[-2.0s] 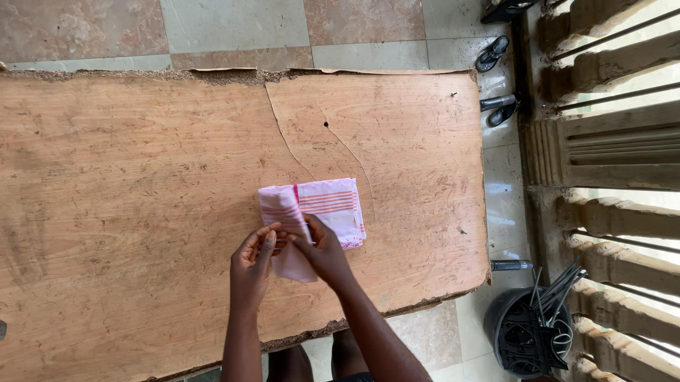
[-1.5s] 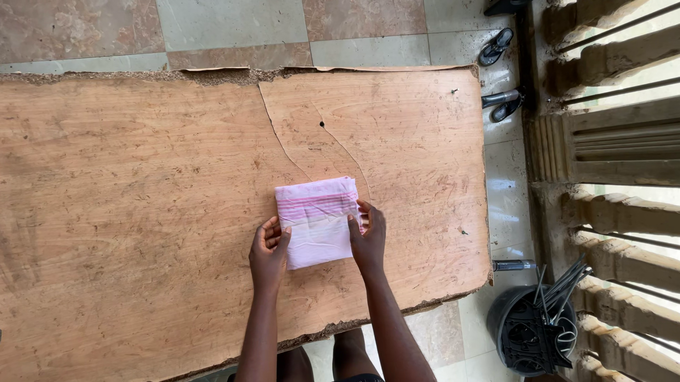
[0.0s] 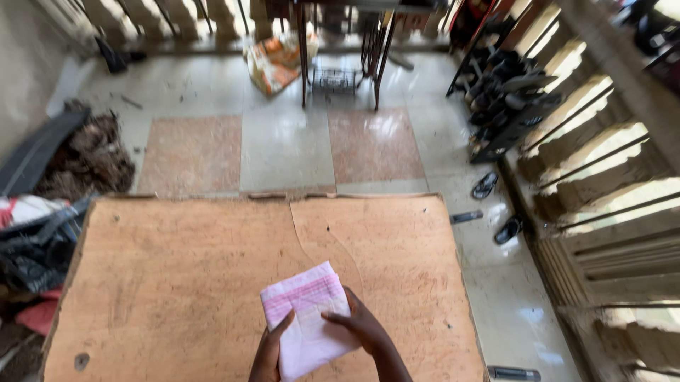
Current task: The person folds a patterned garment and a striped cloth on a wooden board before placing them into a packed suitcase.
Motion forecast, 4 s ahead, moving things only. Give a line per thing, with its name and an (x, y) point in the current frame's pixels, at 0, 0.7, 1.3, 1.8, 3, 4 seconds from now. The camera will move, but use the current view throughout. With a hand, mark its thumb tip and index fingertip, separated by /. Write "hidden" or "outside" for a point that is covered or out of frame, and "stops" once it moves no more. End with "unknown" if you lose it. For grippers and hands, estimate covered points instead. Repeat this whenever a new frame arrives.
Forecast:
pink striped cloth: (310, 320) outside outside outside outside outside
left hand: (289, 308)/(303, 302) outside/(328, 367) outside outside outside outside
right hand: (324, 315)/(328, 290) outside/(379, 364) outside outside outside outside

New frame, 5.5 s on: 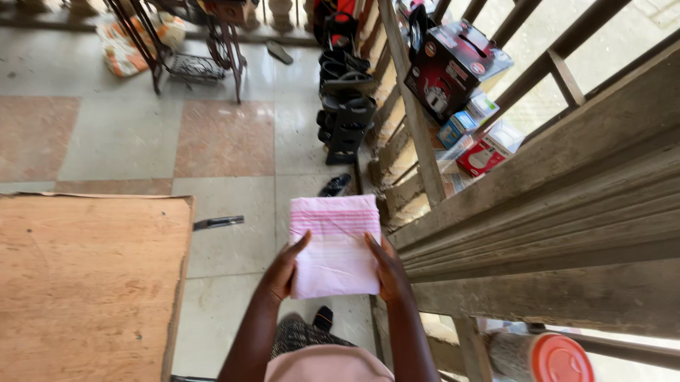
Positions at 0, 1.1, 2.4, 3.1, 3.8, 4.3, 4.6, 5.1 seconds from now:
pink striped cloth: (335, 246) (293, 62) outside outside outside outside outside outside
left hand: (308, 234)/(322, 235) (266, 40)/(286, 57) outside outside outside outside outside outside
right hand: (367, 237)/(360, 228) (316, 48)/(312, 54) outside outside outside outside outside outside

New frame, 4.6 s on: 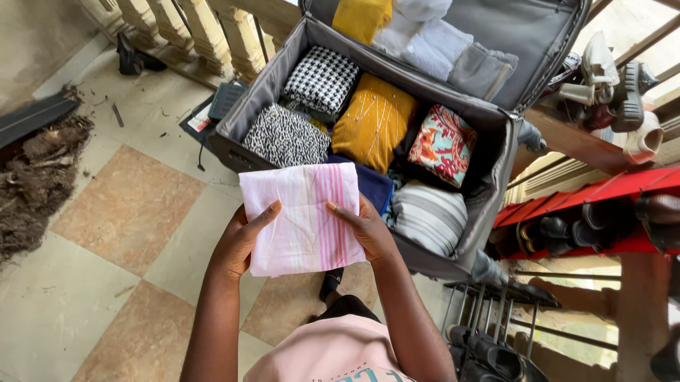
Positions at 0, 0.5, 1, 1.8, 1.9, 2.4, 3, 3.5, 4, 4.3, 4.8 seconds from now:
pink striped cloth: (303, 218) (321, 124) (322, 95) (319, 73) (319, 71) (313, 70) (315, 71) (314, 68) (313, 70) (314, 76) (312, 63)
left hand: (276, 207)/(276, 196) (294, 103)/(293, 97) (301, 66)/(300, 65) (303, 40)/(298, 27) (302, 37)/(295, 8) (313, 51)/(312, 24) (314, 56)/(313, 41) (315, 53)/(315, 27) (315, 52)/(315, 33) (316, 56)/(312, 56) (318, 44)/(316, 25)
right hand: (330, 204)/(328, 193) (350, 104)/(349, 101) (344, 72)/(345, 76) (336, 60)/(338, 65) (335, 61)/(339, 67) (329, 56)/(335, 60) (315, 51)/(329, 43) (317, 52)/(329, 39) (317, 53)/(328, 43) (316, 49)/(330, 44) (319, 46)/(327, 33)

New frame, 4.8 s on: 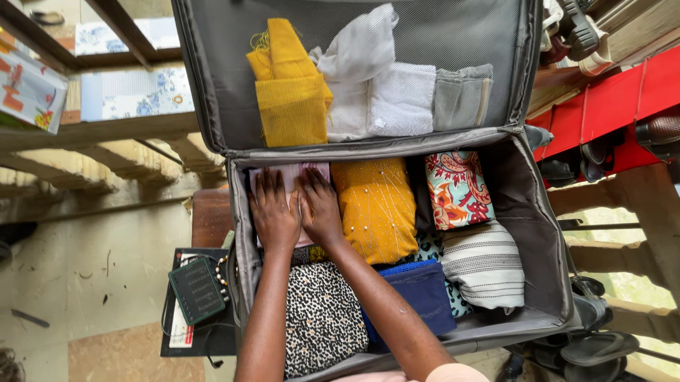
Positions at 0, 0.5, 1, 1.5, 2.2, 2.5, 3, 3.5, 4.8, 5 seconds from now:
left hand: (296, 192)/(277, 171) (305, 203)/(289, 184) (414, 244)/(431, 214) (575, 330)/(587, 289) outside outside outside outside unknown
right hand: (301, 197)/(300, 177) (319, 202)/(317, 186) (492, 257)/(445, 220) outside/(630, 309) outside outside outside outside unknown

